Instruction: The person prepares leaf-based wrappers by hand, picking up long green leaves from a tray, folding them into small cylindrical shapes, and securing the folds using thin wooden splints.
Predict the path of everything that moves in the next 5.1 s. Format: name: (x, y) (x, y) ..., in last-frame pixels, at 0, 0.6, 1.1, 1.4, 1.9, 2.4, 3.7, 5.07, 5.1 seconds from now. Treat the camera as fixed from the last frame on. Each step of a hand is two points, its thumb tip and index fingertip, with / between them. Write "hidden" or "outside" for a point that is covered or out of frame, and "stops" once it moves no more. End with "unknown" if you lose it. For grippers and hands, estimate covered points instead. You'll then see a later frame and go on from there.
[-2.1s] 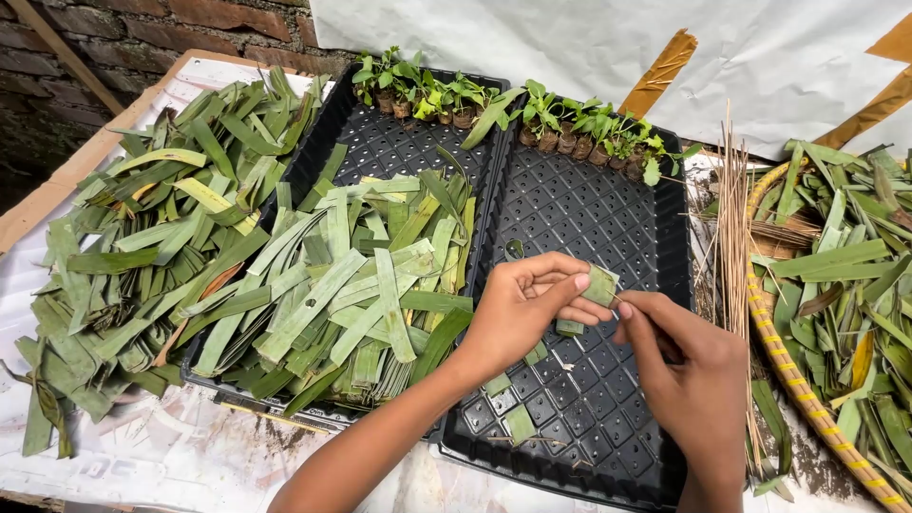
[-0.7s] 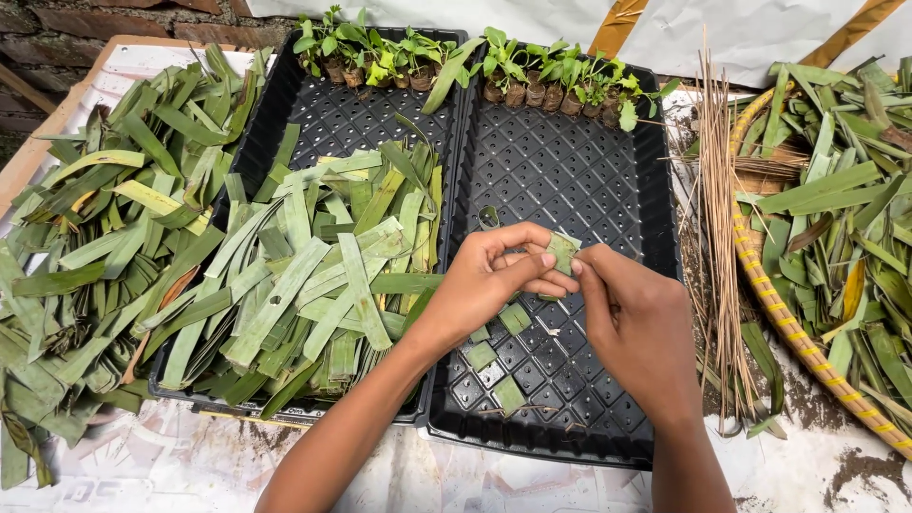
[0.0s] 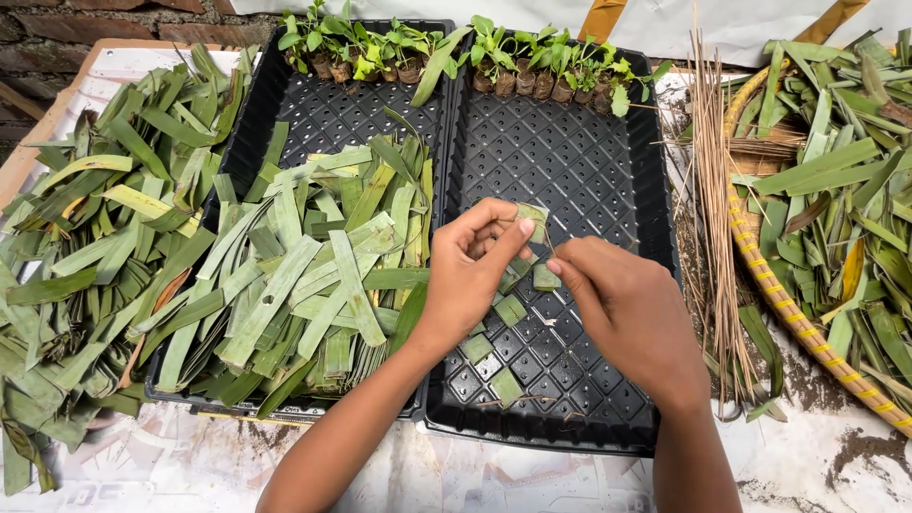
small rolled green leaf: (532, 222) (531, 218) (558, 243) (531, 223) (548, 239) (512, 267) hidden hidden hidden
pale green leaf strip: (355, 286) (355, 286) (355, 286) (355, 286) (355, 286) (355, 286) (375, 285) (547, 322) (543, 318)
thin wooden splint: (550, 248) (549, 243) (572, 246) (548, 249) (587, 218) (549, 236) hidden (553, 322) (555, 320)
left hand: (528, 222)/(537, 221) (524, 222)/(533, 222) (553, 247)/(558, 250) (523, 224)/(538, 226) (545, 244)/(545, 237) (456, 291)/(472, 283) (363, 288)/(374, 292) (551, 303)/(564, 306) (547, 301)/(560, 301)
right hand: (556, 258)/(548, 278) (561, 256)/(567, 287) (581, 238)/(576, 256) (557, 260)/(565, 293) (598, 238)/(594, 253) (567, 260)/(568, 269) (394, 282)/(374, 252) (580, 300)/(553, 280) (580, 300)/(552, 281)

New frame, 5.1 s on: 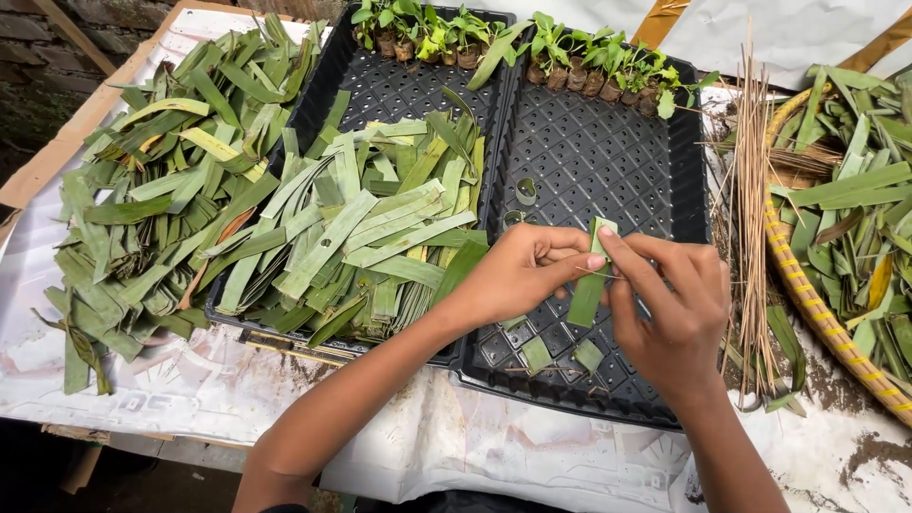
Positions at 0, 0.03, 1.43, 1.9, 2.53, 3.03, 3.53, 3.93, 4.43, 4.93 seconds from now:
pale green leaf strip: (591, 274) (587, 271) (603, 223) (627, 207) (589, 185) (596, 194) (601, 194) (601, 195) (596, 194) (606, 194)
thin wooden splint: (598, 274) (600, 272) (649, 207) (684, 194) (597, 211) (603, 215) (603, 219) (606, 218) (604, 219) (612, 218)
left hand: (594, 262)/(605, 267) (589, 261)/(601, 263) (589, 221)/(621, 205) (609, 221)/(613, 205) (579, 198)/(578, 197) (587, 209)/(590, 201) (591, 211)/(595, 201) (595, 211)/(596, 205) (591, 209)/(591, 206) (593, 215)/(597, 202)
right hand: (625, 256)/(604, 233) (624, 257)/(603, 233) (604, 236)/(604, 235) (626, 221)/(623, 222) (609, 221)/(601, 244) (609, 227)/(595, 227) (608, 230)/(595, 233) (613, 230)/(598, 232) (611, 231)/(595, 232) (621, 227)/(606, 224)

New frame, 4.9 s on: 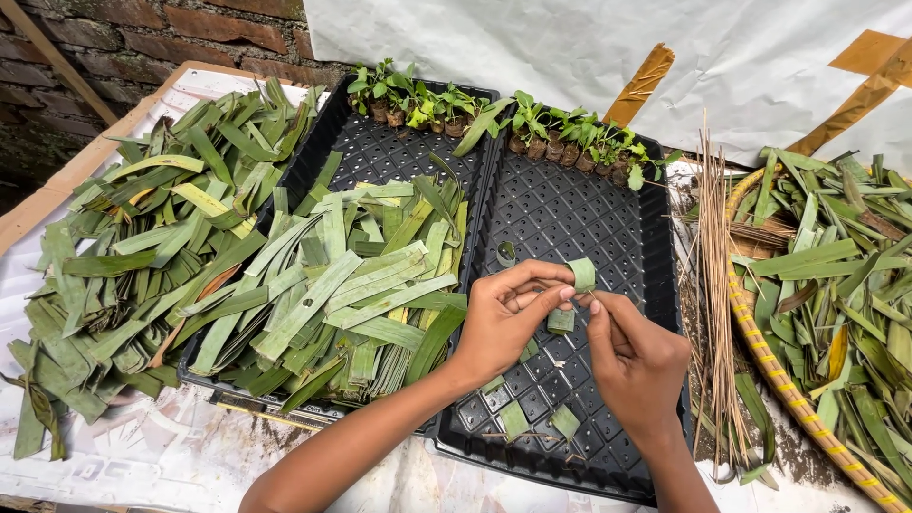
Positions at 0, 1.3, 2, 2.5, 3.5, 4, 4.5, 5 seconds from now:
pale green leaf strip: (581, 275) (579, 278) (575, 302) (576, 304) (582, 305) (570, 286) (581, 290) (558, 293)
left hand: (570, 294)/(574, 281) (563, 289)/(566, 277) (565, 295)/(573, 295) (566, 298)/(574, 297) (571, 305)/(578, 304) (558, 290)/(559, 293) (570, 299)/(574, 299) (555, 298)/(553, 281)
right hand: (597, 306)/(583, 301) (588, 303)/(574, 311) (587, 314)/(578, 339) (583, 315)/(589, 351) (592, 323)/(598, 351) (610, 318)/(599, 332) (634, 292)/(616, 315) (631, 313)/(607, 318)

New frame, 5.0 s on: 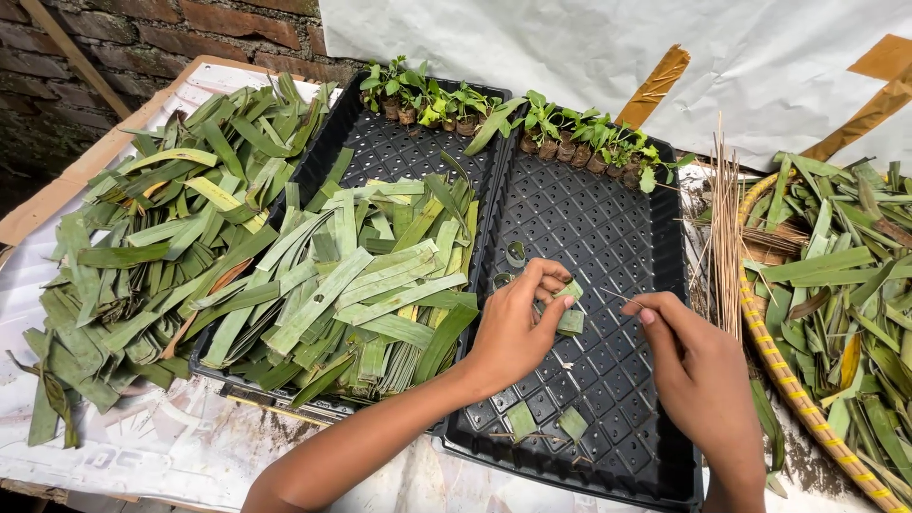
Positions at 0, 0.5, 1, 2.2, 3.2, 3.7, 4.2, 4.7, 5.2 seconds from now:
pale green leaf strip: (569, 294) (560, 231) stops
green leaf strip: (400, 329) (400, 329) (400, 329) (400, 329) (400, 329) (379, 296) (412, 293) (402, 327) (502, 349)
thin wooden splint: (614, 295) (617, 299) (580, 306) hidden hidden hidden hidden hidden (643, 328)
left hand: (568, 298)/(566, 281) (556, 287)/(579, 272) (574, 304)/(580, 291) (419, 343)/(421, 328) (389, 316)/(398, 298) (368, 309)/(389, 279) (404, 308)/(408, 294) (451, 333)/(459, 318) (522, 341)/(536, 338)
right hand: (645, 315)/(620, 320) (636, 311)/(608, 297) (587, 324)/(575, 323) (467, 308)/(468, 309) (485, 313)/(480, 298) (455, 295)/(451, 291) (478, 282)/(477, 277) (474, 280)/(465, 278) (543, 348)/(540, 330)

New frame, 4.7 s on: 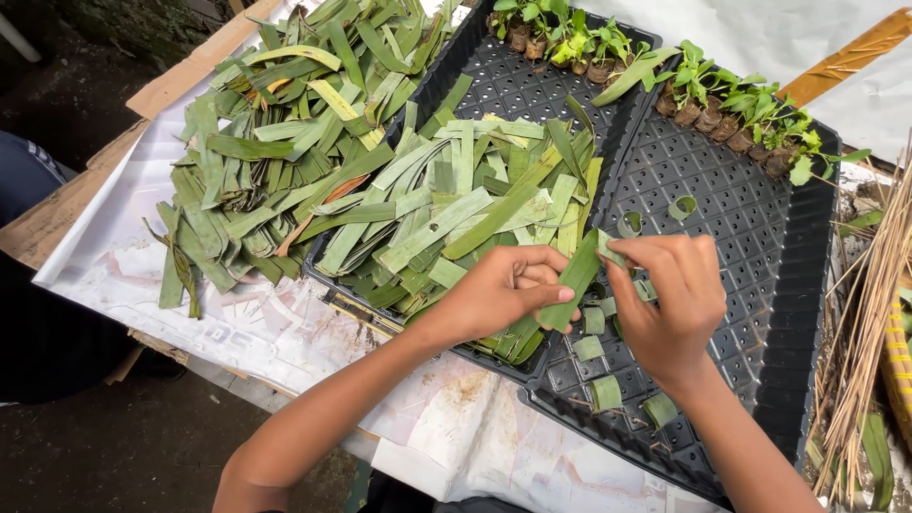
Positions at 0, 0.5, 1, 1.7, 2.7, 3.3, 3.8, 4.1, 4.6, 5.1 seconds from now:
green leaf strip: (573, 279) (687, 326) (741, 352) (747, 339) (779, 310) (744, 266) (735, 274) (738, 281) (742, 278) (730, 291)
thin wooden splint: hidden (823, 337) hidden hidden hidden (728, 307) (714, 293) hidden hidden hidden
left hand: (562, 292)/(572, 279) (642, 318)/(658, 318) (678, 307)/(705, 310) (689, 323)/(720, 312) (729, 310)/(747, 302) (701, 271)/(702, 270) (705, 281)/(705, 276) (711, 293)/(716, 281) (708, 288)/(718, 282) (703, 287)/(707, 291)
right hand: (613, 243)/(608, 240) (680, 332)/(686, 313) (707, 349)/(715, 335) (715, 333)/(722, 342) (749, 319)/(745, 295) (747, 313)/(735, 325) (720, 305)/(702, 317) (719, 307)/(704, 329) (721, 303)/(705, 319) (738, 308)/(727, 330)

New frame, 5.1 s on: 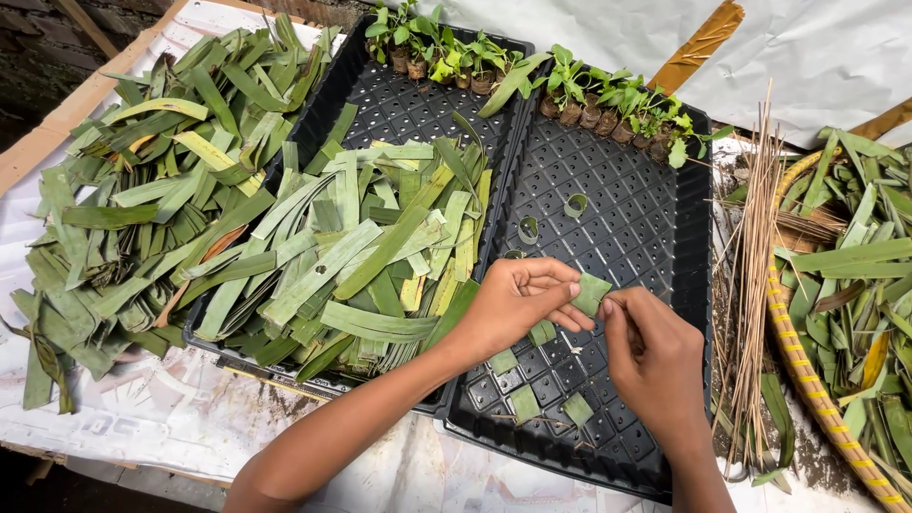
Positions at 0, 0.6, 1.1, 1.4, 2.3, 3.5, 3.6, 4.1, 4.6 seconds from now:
green leaf strip: (590, 295) (584, 304) (586, 292) (587, 287) (566, 276) (571, 303) (562, 321) hidden hidden
thin wooden splint: hidden hidden hidden hidden (575, 296) (616, 299) (620, 292) hidden hidden
left hand: (579, 290)/(585, 292) (580, 301)/(585, 304) (585, 302)/(589, 304) (586, 296)/(588, 295) (569, 276)/(570, 284) (560, 305)/(571, 279) (551, 301)/(585, 283) (404, 315)/(431, 297) (369, 333)/(373, 330)
right hand: (610, 306)/(605, 328) (602, 312)/(600, 335) (602, 304)/(603, 325) (605, 307)/(598, 320) (578, 316)/(577, 328) (648, 299)/(627, 304) (649, 301)/(629, 301) (551, 314)/(525, 305) (440, 324)/(424, 324)

